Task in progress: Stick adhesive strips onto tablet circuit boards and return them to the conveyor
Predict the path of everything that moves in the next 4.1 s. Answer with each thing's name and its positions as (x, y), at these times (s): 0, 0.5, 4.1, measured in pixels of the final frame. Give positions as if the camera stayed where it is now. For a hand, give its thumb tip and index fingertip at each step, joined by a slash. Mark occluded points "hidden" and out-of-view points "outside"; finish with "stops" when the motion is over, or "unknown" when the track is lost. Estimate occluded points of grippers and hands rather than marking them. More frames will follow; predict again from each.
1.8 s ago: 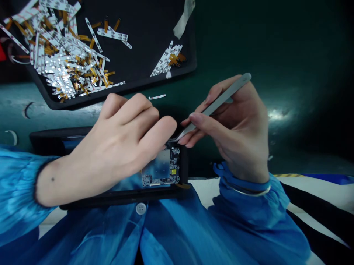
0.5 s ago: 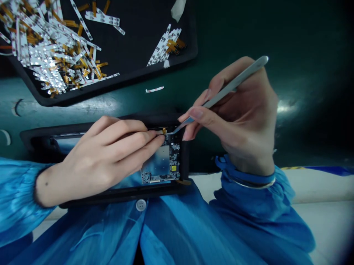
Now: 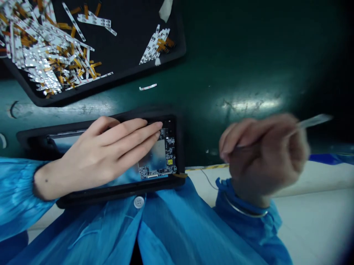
metal tweezers: (288, 130) (199, 175) hidden
left hand: (138, 147)/(160, 137) (162, 163)/(170, 150) unknown
right hand: (262, 125)/(236, 149) (181, 175)/(184, 179) unknown

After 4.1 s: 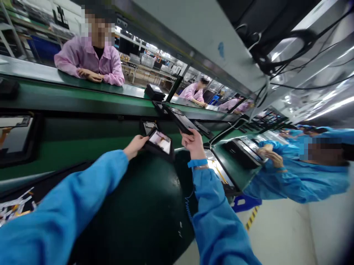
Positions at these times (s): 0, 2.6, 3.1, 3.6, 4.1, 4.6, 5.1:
metal tweezers: hidden (189, 206) (73, 229) (57, 219) (43, 211) hidden hidden
open tablet in black holder: (160, 142) (175, 140) stops
open tablet in black holder: (181, 120) outside stops
white strip with orange flex tab: hidden (52, 202) (47, 253) (46, 229) (11, 227) outside (82, 254)
left hand: (152, 136)/(150, 138) (46, 207)/(47, 211) (40, 246)/(48, 251) (34, 235)/(34, 240) outside/(11, 237) (37, 262)/outside unknown
right hand: (187, 125)/(182, 127) (181, 211)/(179, 204) outside/(40, 262) (41, 236)/(41, 233) outside/(16, 217) (51, 252)/outside (92, 244)/(78, 258)

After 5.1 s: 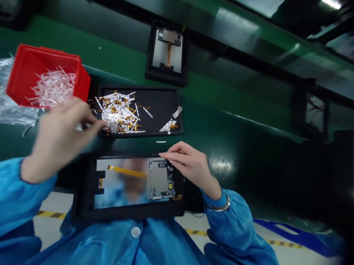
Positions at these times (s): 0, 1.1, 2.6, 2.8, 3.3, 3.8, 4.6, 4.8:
metal tweezers: hidden (215, 147) (191, 140) (191, 140) (190, 141) (190, 141) (228, 189) (197, 211)
right hand: (171, 155)/(160, 157) (204, 140)/(193, 149) (178, 145)/(189, 141) (177, 145)/(189, 141) (177, 146)/(189, 141) (176, 147)/(189, 143) (217, 187)/(207, 197) (182, 206)/(183, 205)

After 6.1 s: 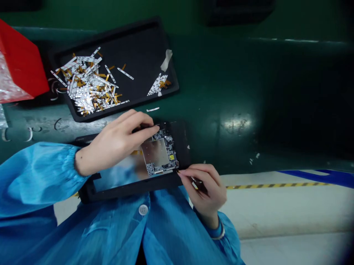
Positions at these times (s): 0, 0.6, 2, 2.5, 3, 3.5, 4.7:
metal tweezers: (198, 184) (196, 181) (195, 184) (184, 196) (180, 191) (177, 189) (196, 174)
left hand: (147, 134)/(160, 129) (144, 140)/(157, 129) (145, 131)/(151, 121) (172, 159)/(168, 161) (155, 170)/(159, 167) (158, 180)/(169, 172) unknown
right hand: (181, 172)/(180, 172) (182, 170)/(180, 171) (181, 172)/(177, 172) (179, 179)/(174, 177) (179, 175)/(173, 173) (180, 176)/(171, 174) (173, 175)/(180, 171)

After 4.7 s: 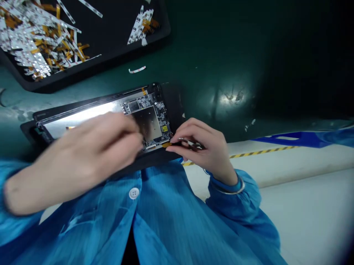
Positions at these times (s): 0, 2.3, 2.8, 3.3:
metal tweezers: (191, 144) (213, 110) hidden hidden
open tablet in black holder: (108, 132) (108, 132) (144, 40) outside
right hand: (166, 150)/(173, 144) (199, 121)/(199, 109) unknown

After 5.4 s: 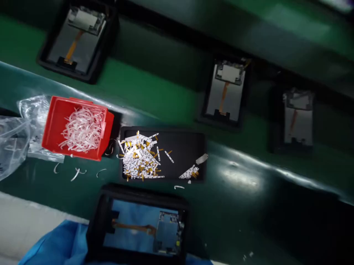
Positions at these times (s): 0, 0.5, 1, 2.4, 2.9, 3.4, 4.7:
metal tweezers: hidden hidden hidden (179, 193) (240, 236) (200, 223) outside
open tablet in black holder: (226, 91) (226, 91) (226, 91) (226, 91) (226, 91) (226, 91) (244, 132)

